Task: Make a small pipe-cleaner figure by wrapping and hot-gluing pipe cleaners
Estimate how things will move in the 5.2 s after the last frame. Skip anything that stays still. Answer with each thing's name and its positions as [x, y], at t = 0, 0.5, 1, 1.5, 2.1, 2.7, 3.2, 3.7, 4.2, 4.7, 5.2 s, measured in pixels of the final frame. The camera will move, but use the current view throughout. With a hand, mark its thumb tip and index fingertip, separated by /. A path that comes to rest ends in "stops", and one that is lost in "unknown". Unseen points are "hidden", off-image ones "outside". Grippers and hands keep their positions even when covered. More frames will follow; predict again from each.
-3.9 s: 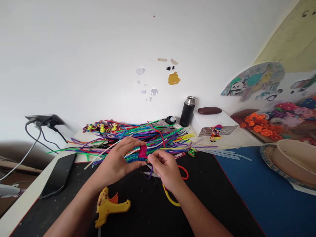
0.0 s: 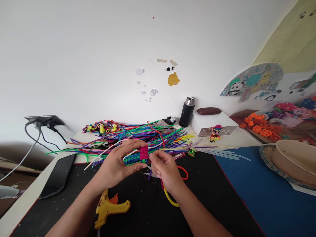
right hand: [150, 153]/[153, 164] [151, 155]/[149, 166] [148, 155]/[149, 161] [142, 159]/[143, 165] [146, 156]/[149, 165] [149, 153]/[150, 163] [149, 154]/[152, 164] [152, 156]/[148, 167] [147, 156]/[148, 162] [145, 156]/[146, 162] [147, 155]/[150, 163]

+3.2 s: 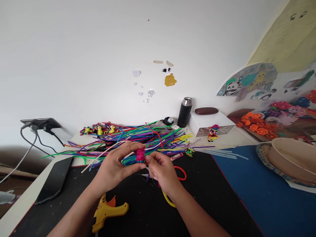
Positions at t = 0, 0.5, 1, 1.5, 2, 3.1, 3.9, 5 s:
left hand: [145, 164]/[145, 148] [146, 168]/[149, 147] [148, 167]/[151, 146] [145, 164]/[148, 149] [143, 164]/[144, 145] [144, 164]/[143, 145] [147, 164]/[146, 145] [142, 168]/[148, 151]
right hand: [146, 155]/[149, 165] [149, 157]/[146, 169] [145, 157]/[146, 163] [143, 157]/[144, 163] [145, 156]/[148, 164] [147, 154]/[149, 163] [149, 155]/[146, 168] [141, 160]/[139, 165]

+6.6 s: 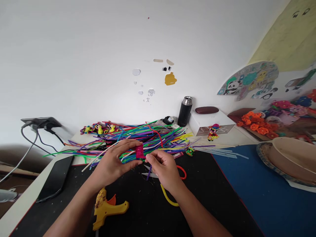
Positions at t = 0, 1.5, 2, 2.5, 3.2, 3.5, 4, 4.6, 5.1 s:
left hand: [142, 159]/[142, 145] [147, 166]/[149, 143] [143, 162]/[147, 148] [143, 160]/[143, 145] [142, 161]/[142, 146] [143, 163]/[143, 148] [147, 162]/[147, 148] [145, 160]/[144, 146] [144, 159]/[143, 144]

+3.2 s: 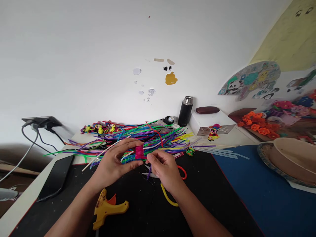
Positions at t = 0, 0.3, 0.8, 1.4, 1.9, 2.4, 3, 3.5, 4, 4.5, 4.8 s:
left hand: [142, 161]/[143, 146] [143, 163]/[143, 147] [147, 162]/[147, 148] [145, 160]/[144, 145] [144, 159]/[143, 143] [144, 159]/[143, 144] [146, 165]/[146, 145] [147, 164]/[149, 144] [145, 163]/[149, 147] [143, 160]/[144, 143] [143, 160]/[143, 143]
right hand: [148, 153]/[149, 164] [148, 153]/[150, 163] [151, 150]/[150, 159] [150, 151]/[151, 160] [149, 152]/[149, 161] [148, 152]/[149, 162] [149, 156]/[146, 167] [147, 155]/[146, 161] [142, 157]/[144, 162] [146, 154]/[148, 163] [147, 153]/[148, 163]

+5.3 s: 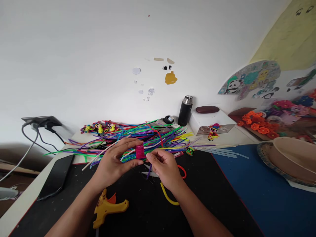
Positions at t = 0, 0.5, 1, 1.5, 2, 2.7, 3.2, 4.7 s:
left hand: [143, 161]/[142, 144] [144, 161]/[143, 144] [146, 161]/[147, 146] [145, 160]/[143, 143] [144, 160]/[143, 144] [147, 161]/[145, 144] [141, 156]/[145, 145] [146, 162]/[149, 146]
right hand: [147, 152]/[149, 162] [148, 151]/[149, 161] [149, 150]/[149, 159] [148, 150]/[149, 160] [147, 152]/[148, 161] [148, 156]/[147, 167] [148, 154]/[154, 166] [144, 154]/[145, 162]

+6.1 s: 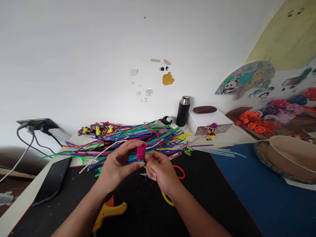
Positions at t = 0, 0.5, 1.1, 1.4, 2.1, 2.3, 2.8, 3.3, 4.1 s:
magenta pipe-cleaner figure: [141, 153] [144, 153] [142, 156] [137, 160] [137, 157] [137, 157] [137, 157] [139, 156] [140, 155]
left hand: [144, 162]/[143, 144] [146, 162]/[144, 140] [139, 155]/[145, 144] [142, 154]/[144, 151] [139, 150]/[141, 148] [140, 150]/[142, 148] [139, 151]/[142, 148] [138, 150]/[142, 145] [135, 150]/[145, 142]
right hand: [146, 154]/[147, 164] [148, 156]/[147, 168] [141, 158]/[142, 164] [137, 161]/[138, 167] [142, 156]/[144, 165] [142, 156]/[144, 165] [142, 156]/[145, 166] [143, 155]/[145, 166] [145, 155]/[150, 169]

